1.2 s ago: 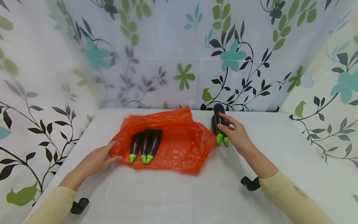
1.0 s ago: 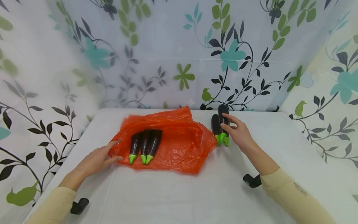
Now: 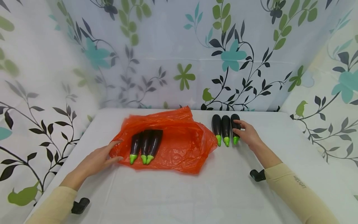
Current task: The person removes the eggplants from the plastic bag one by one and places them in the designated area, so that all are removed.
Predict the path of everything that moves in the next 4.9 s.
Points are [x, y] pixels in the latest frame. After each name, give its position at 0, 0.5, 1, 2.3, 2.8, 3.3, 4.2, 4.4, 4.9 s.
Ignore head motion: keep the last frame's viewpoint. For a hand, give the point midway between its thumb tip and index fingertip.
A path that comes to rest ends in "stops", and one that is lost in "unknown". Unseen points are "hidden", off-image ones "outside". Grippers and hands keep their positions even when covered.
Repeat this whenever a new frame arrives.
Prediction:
right hand: [231, 124] [230, 128] [231, 126] [227, 119] [218, 121] [205, 126] [178, 129] [172, 130] [162, 133]

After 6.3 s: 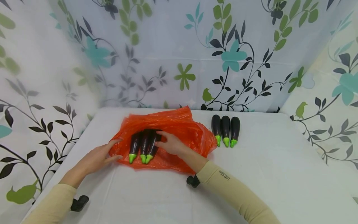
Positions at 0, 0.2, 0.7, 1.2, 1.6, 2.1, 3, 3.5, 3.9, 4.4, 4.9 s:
dark purple eggplant with green stem: [154, 146] [154, 146] [154, 146] [154, 146] [157, 145] [160, 145] [165, 147] [167, 148] [171, 150] [186, 148] [210, 127]
right hand: [153, 138] [152, 138] [150, 140] [150, 141] [151, 139] [153, 138] [159, 142] [161, 142] [165, 146] [183, 144] [208, 123]

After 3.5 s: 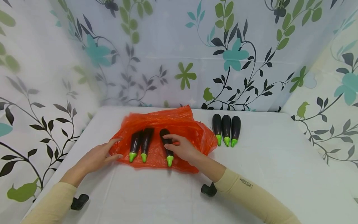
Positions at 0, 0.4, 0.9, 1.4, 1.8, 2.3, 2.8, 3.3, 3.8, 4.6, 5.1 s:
dark purple eggplant with green stem: [167, 147] [171, 149] [187, 147] [211, 126] [224, 122] [236, 124] [242, 124] [245, 126] [248, 129] [247, 132] [245, 133]
right hand: [161, 142] [166, 145] [183, 143] [209, 123] [222, 117] [233, 118] [239, 119] [242, 120] [244, 123] [242, 128] [241, 129]

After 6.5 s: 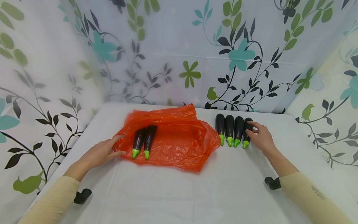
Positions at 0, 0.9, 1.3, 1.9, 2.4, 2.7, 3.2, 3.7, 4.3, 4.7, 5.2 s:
right hand: [244, 125] [230, 123] [218, 124] [196, 127] [176, 127] [164, 128] [152, 131] [149, 135] [145, 136] [144, 137] [143, 138]

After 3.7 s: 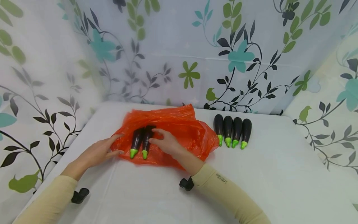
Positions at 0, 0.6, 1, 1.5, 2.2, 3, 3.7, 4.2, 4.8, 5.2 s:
dark purple eggplant with green stem: [147, 141] [147, 141] [147, 141] [147, 141] [147, 141] [152, 140] [158, 143] [165, 146] [174, 150] [184, 147]
right hand: [147, 134] [144, 135] [143, 137] [141, 138] [141, 138] [145, 134] [151, 139] [159, 144] [169, 149] [180, 145]

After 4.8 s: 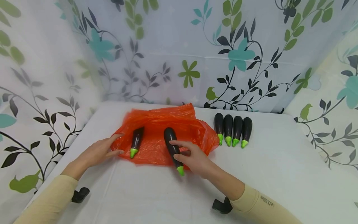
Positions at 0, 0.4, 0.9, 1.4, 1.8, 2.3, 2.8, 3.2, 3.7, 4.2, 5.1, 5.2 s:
dark purple eggplant with green stem: [174, 150] [184, 146] [195, 149] [210, 150] [221, 144] [223, 149] [227, 152] [226, 159] stops
right hand: [169, 149] [180, 145] [191, 149] [206, 150] [216, 145] [218, 147] [221, 149] [220, 156] [219, 160] [218, 159] [224, 151] [226, 147]

